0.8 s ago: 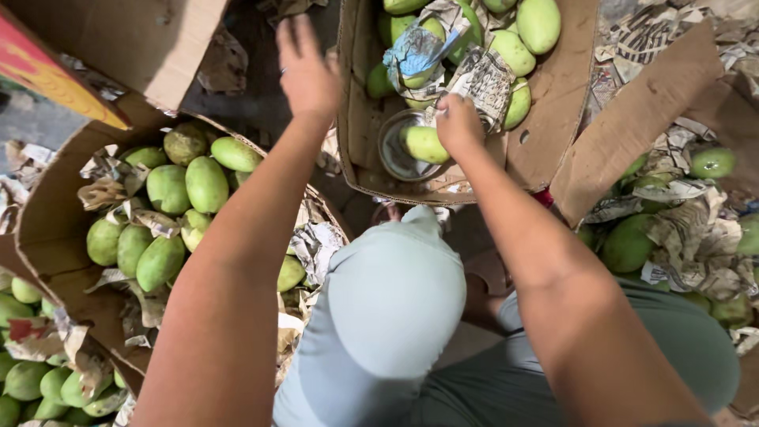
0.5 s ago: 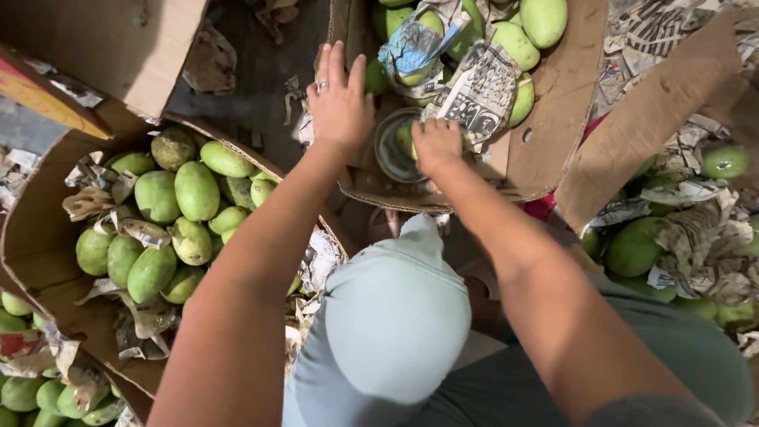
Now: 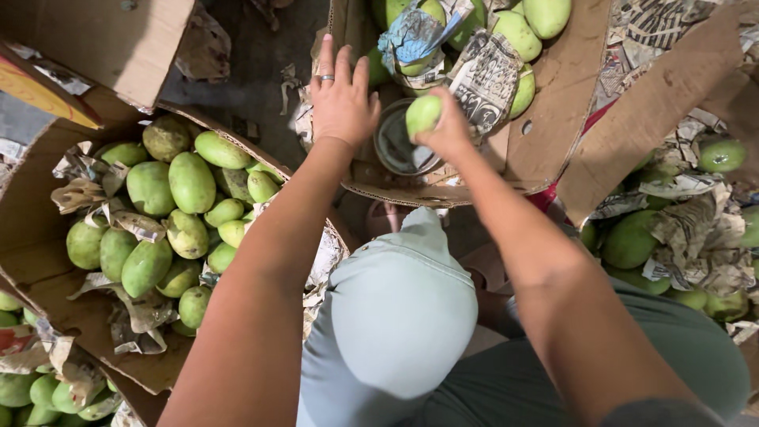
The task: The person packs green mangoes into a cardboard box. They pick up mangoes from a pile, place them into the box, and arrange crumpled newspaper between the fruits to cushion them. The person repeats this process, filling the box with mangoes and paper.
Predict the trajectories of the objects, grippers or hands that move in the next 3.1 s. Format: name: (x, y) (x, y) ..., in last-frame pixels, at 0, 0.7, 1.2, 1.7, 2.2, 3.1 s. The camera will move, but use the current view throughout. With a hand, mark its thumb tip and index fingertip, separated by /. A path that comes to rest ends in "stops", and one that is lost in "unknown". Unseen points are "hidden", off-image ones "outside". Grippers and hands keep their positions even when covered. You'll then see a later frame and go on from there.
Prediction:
light green mango: (423, 116) (621, 105) (695, 144) (695, 144) hidden hidden
crumpled blue newspaper piece: (414, 36) (414, 36) (414, 36) (429, 11) outside outside
black-and-white printed newspaper piece: (484, 81) (484, 81) (484, 81) (457, 79) (690, 66) (628, 288)
left hand: (374, 97)/(361, 58) (464, 113)/(478, 60) (473, 72)/(496, 20) (397, 34)/(406, 7) outside (732, 269)/(753, 251)
right hand: (414, 138)/(432, 93) (610, 127)/(672, 132) (647, 112)/(666, 104) (462, 89)/(475, 69) (738, 84)/outside outside

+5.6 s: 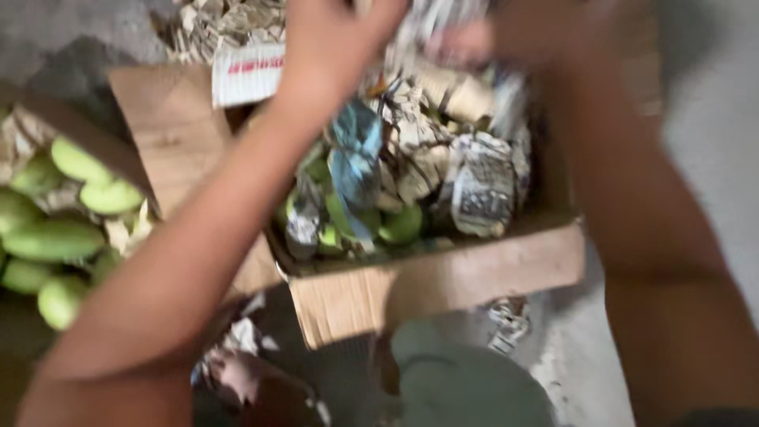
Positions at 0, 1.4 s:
bunch of crumpled newspaper scraps: (445, 42) (443, 165)
right hand: (446, 67)/outside (471, 119)/(471, 111)

